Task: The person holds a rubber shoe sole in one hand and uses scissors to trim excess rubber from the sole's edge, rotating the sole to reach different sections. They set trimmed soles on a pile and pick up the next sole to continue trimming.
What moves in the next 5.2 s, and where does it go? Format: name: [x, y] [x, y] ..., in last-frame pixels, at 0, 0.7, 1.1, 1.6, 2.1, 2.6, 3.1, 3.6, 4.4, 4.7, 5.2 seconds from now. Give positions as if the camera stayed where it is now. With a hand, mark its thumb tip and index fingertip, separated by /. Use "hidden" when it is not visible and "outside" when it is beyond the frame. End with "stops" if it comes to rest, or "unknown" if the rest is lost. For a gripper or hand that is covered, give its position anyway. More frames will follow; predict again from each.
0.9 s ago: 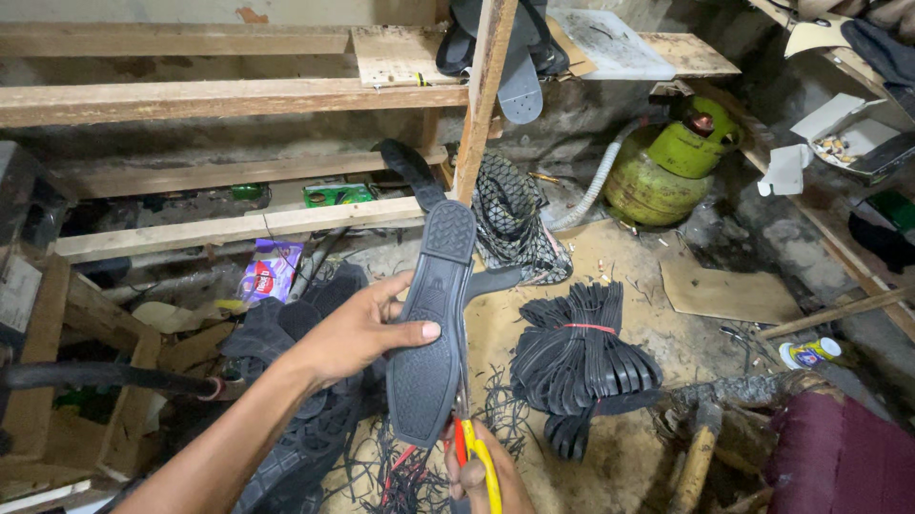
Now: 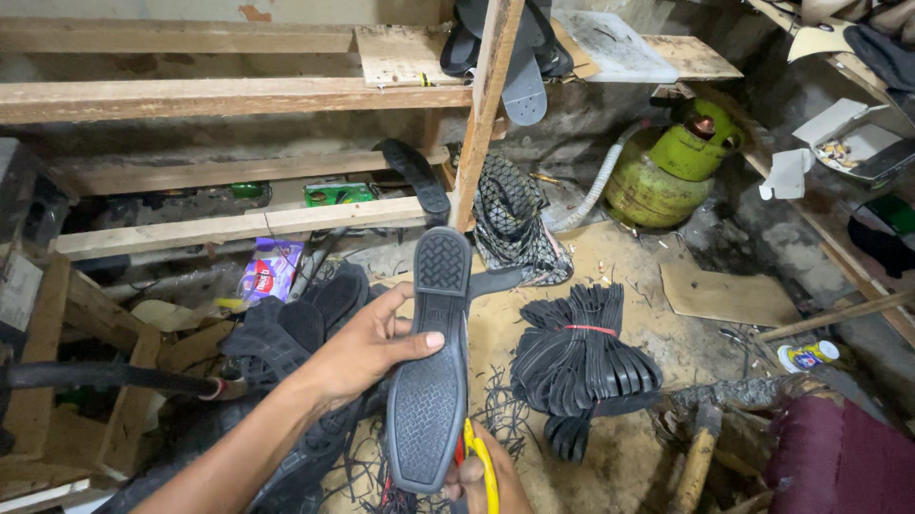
yellow and red handled scissors: [467, 433] [484, 451] [483, 445] [477, 421] [473, 413] [475, 413] [468, 420] [469, 421] [463, 415] [446, 419] [454, 428]
black rubber shoe sole: [433, 360] [444, 386] [443, 387] [442, 396] [437, 361] [424, 371] [420, 338] [417, 342] [418, 274] [392, 308] [336, 277]
left hand: [438, 342]/[445, 299] [452, 365]/[455, 326] [448, 370]/[453, 328] [443, 386]/[449, 338] [437, 328]/[441, 304] [436, 337]/[439, 312] [424, 326]/[442, 295] [423, 327]/[447, 302] [414, 324]/[414, 289] [415, 339]/[408, 297] [358, 333]/[351, 280]
right hand: [479, 464]/[435, 439] [458, 465]/[457, 406] [465, 433]/[449, 402] [475, 453]/[460, 402] [477, 441]/[454, 414] [475, 443]/[452, 420] [468, 458]/[447, 426] [461, 461]/[451, 436] [470, 445]/[440, 422] [464, 454]/[424, 433] [443, 449]/[451, 435]

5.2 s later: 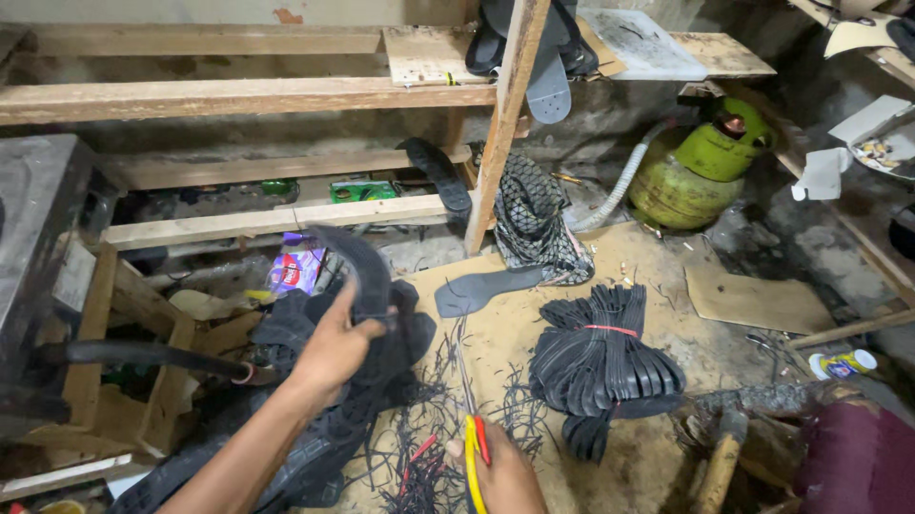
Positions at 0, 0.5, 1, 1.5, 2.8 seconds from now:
yellow and red handled scissors: [473, 424] [473, 462] [503, 403] [494, 410] [463, 437]
black rubber shoe sole: [363, 271] [321, 313] stops
black rubber shoe sole: hidden [490, 454] [471, 420] [438, 354] [428, 322]
left hand: [382, 327]/[377, 275] [386, 358]/[370, 311] [462, 474]/[461, 415] [439, 351]/[448, 321] [437, 352]/[445, 309]
right hand: [462, 444]/[471, 431] [483, 477]/[509, 447] [475, 421]/[487, 408] [465, 435]/[471, 410] [466, 476]/[442, 455]

